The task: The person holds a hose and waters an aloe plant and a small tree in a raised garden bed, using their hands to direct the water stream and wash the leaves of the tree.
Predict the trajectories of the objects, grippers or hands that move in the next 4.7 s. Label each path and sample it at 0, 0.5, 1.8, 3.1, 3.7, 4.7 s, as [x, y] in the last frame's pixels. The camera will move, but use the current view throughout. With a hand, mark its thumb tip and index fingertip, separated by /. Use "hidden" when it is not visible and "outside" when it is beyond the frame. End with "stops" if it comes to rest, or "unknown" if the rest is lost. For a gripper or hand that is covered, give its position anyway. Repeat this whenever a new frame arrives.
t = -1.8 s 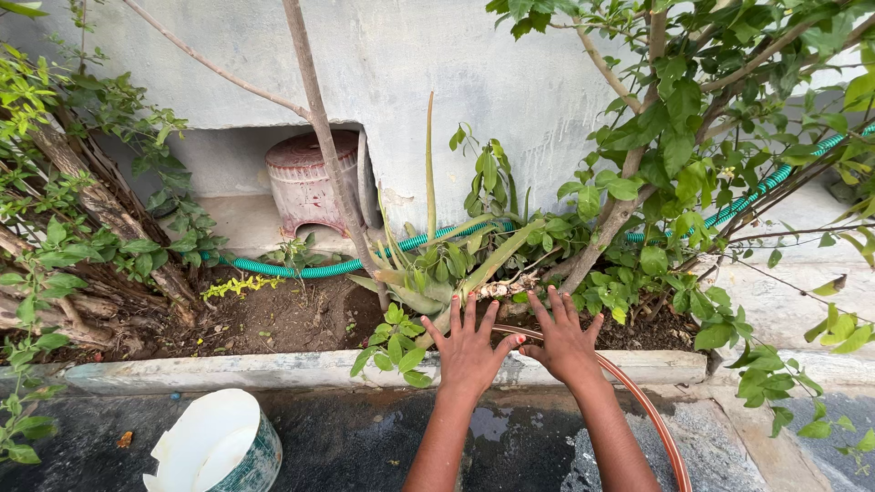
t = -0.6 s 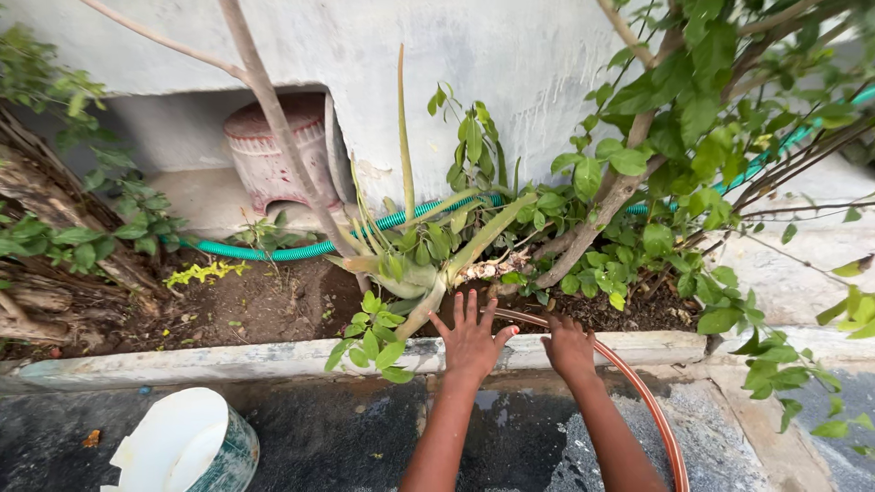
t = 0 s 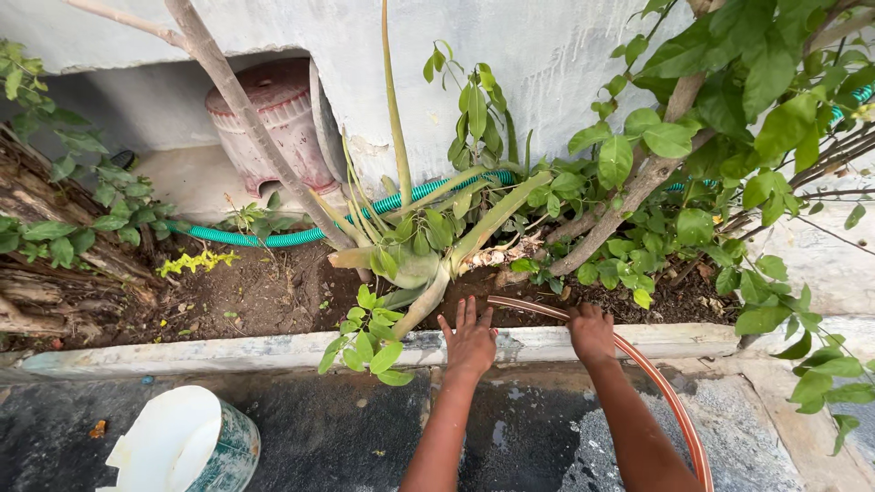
orange striped garden hose: [645, 365] [621, 368] [599, 357] [528, 199] [502, 224] hidden
left hand: [494, 330]/[487, 308] [539, 337]/[512, 312] [569, 302]/[566, 287] [484, 156]/[471, 139] [495, 160]/[480, 139] [573, 145]/[528, 130]
right hand: [571, 325]/[570, 311] [561, 317]/[569, 306] [522, 234]/[527, 233] [519, 205]/[529, 199] [499, 228]/[509, 220] [534, 226]/[546, 196]

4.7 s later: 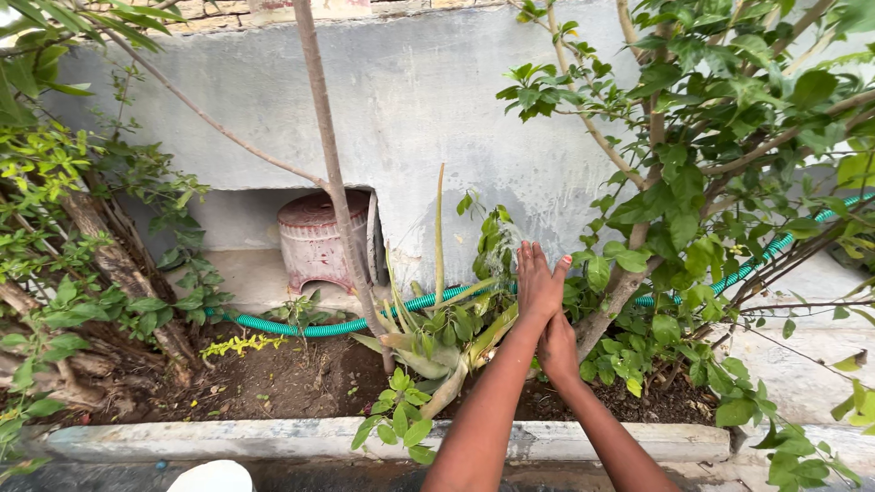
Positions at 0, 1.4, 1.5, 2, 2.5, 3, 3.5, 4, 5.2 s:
orange striped garden hose: hidden [549, 304] [547, 299] hidden hidden hidden hidden hidden [647, 473]
left hand: [567, 258]/[530, 245] [520, 263]/[505, 256] [521, 263]/[507, 254] [537, 272]/[522, 258] [508, 266]/[484, 259] [490, 245]/[455, 239] [482, 251]/[450, 244] [481, 258]/[454, 257] [460, 305]/[441, 309]
right hand: [539, 321]/[548, 296] [545, 305]/[553, 300] [544, 301]/[552, 297] [538, 320]/[544, 294] [506, 324]/[513, 320] [489, 307]/[495, 306] [478, 312]/[486, 309] [485, 322]/[490, 316] [481, 367]/[486, 359]

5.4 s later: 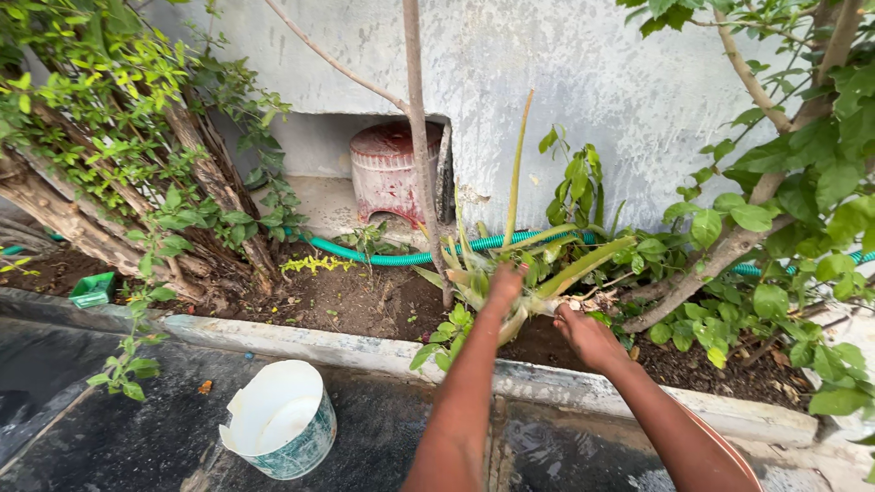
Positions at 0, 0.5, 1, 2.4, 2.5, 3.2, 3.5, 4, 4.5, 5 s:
orange striped garden hose: [716, 437] [720, 439] [716, 444] [726, 443] [727, 444] [737, 444] [734, 442] [743, 451] [752, 459] [746, 461]
left hand: [526, 262]/[508, 257] [527, 260]/[518, 255] [500, 313]/[485, 304] [522, 295]/[523, 290] [523, 294]/[520, 285] [528, 286]/[532, 286] [518, 283]/[521, 296] [494, 291]/[522, 292] [506, 290]/[522, 291] [501, 302]/[462, 292]
right hand: [556, 322]/[562, 316] [572, 353]/[577, 350] [565, 360]/[571, 357] [563, 334]/[570, 329] [565, 334]/[572, 329] [572, 329]/[575, 332] [566, 331]/[570, 334] [559, 334]/[562, 333] [571, 320]/[570, 322] [571, 319]/[572, 318]

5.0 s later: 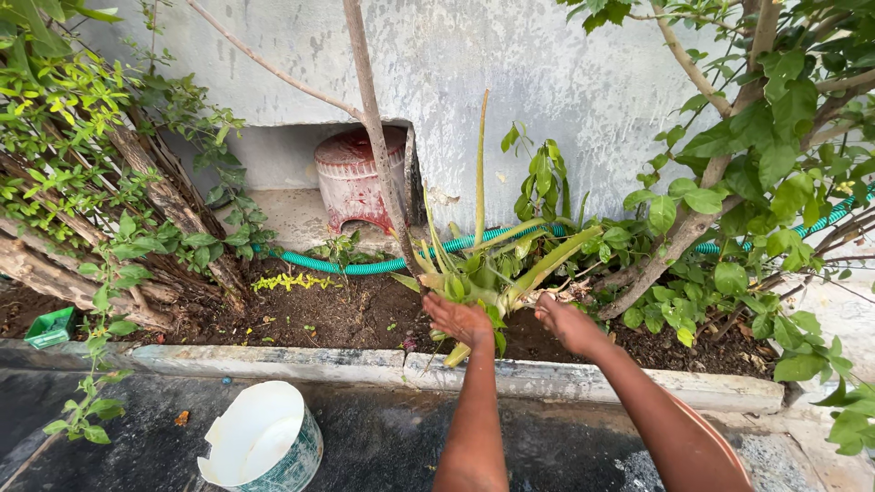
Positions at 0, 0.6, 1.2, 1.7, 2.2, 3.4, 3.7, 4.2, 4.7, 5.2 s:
orange striped garden hose: [711, 429] [655, 376] outside outside outside [747, 455] [756, 456] [771, 458] [778, 468] [794, 474]
left hand: [471, 303]/[432, 297] [600, 448]/[589, 419] outside outside [574, 282]/[565, 271] [791, 205]/[765, 177] [800, 200]/[767, 170] [798, 192]/[763, 162] [770, 192]/[749, 171] [767, 202]/[772, 188]
right hand: [539, 313]/[541, 311] [535, 199]/[534, 202] [647, 260]/[648, 259] [616, 263]/[620, 262] [598, 270]/[605, 265] [729, 277]/[733, 270] [751, 274]/[762, 264] [783, 272]/[782, 270] [794, 270]/[796, 267] [804, 275]/[806, 272]

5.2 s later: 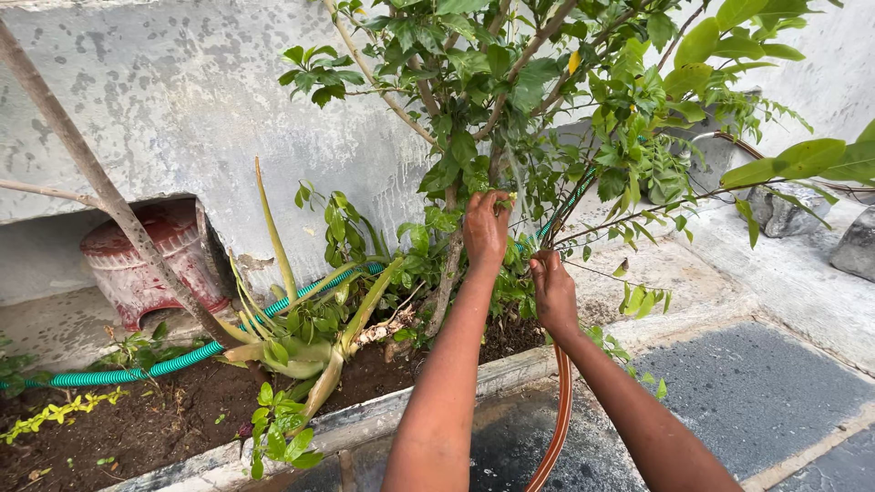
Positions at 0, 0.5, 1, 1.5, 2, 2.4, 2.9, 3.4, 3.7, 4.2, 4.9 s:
orange striped garden hose: [565, 410] [566, 415] [563, 418] [559, 422] [560, 425] [559, 427] [562, 441] [559, 445] [561, 449] stops
left hand: [504, 211]/[503, 200] [506, 208]/[502, 198] [474, 208]/[470, 198] [451, 204]/[445, 189] [435, 206]/[435, 195] [440, 209]/[443, 204] [415, 223]/[414, 226] [434, 235]/[435, 225] [433, 230]/[431, 219] [433, 235]/[432, 221] [426, 234]/[415, 227]
right hand: [534, 260]/[537, 257] [525, 266]/[529, 264] [510, 268]/[514, 268] [498, 268]/[502, 265] [499, 269]/[503, 271] [495, 271]/[501, 274] [477, 285]/[482, 287] [462, 296]/[468, 294] [459, 302]/[464, 297] [473, 291]/[479, 290] [474, 296]/[478, 296]

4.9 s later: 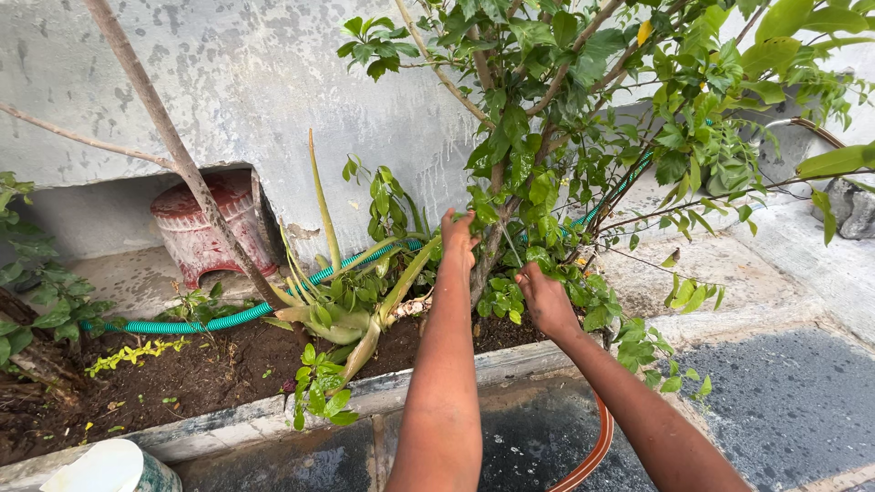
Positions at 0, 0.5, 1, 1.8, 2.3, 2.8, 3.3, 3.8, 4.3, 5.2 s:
orange striped garden hose: [604, 437] [605, 470] [610, 471] [609, 462] hidden hidden hidden hidden hidden [659, 472]
left hand: [472, 214]/[461, 207] [431, 223]/[427, 222] [434, 228]/[432, 227] [445, 235]/[438, 244] [443, 233]/[432, 247] [443, 236]/[435, 247] [443, 241]/[433, 251] [448, 240]/[439, 248] [449, 245]/[444, 257] [541, 279]/[532, 285]
right hand: [518, 277]/[522, 278] [504, 303]/[506, 302] [500, 311]/[503, 308] [492, 311]/[497, 309] [493, 315]/[499, 314] [495, 323]/[496, 319] [496, 322]/[493, 317] [485, 343]/[488, 335] [492, 336]/[495, 330] [579, 305]/[587, 304]

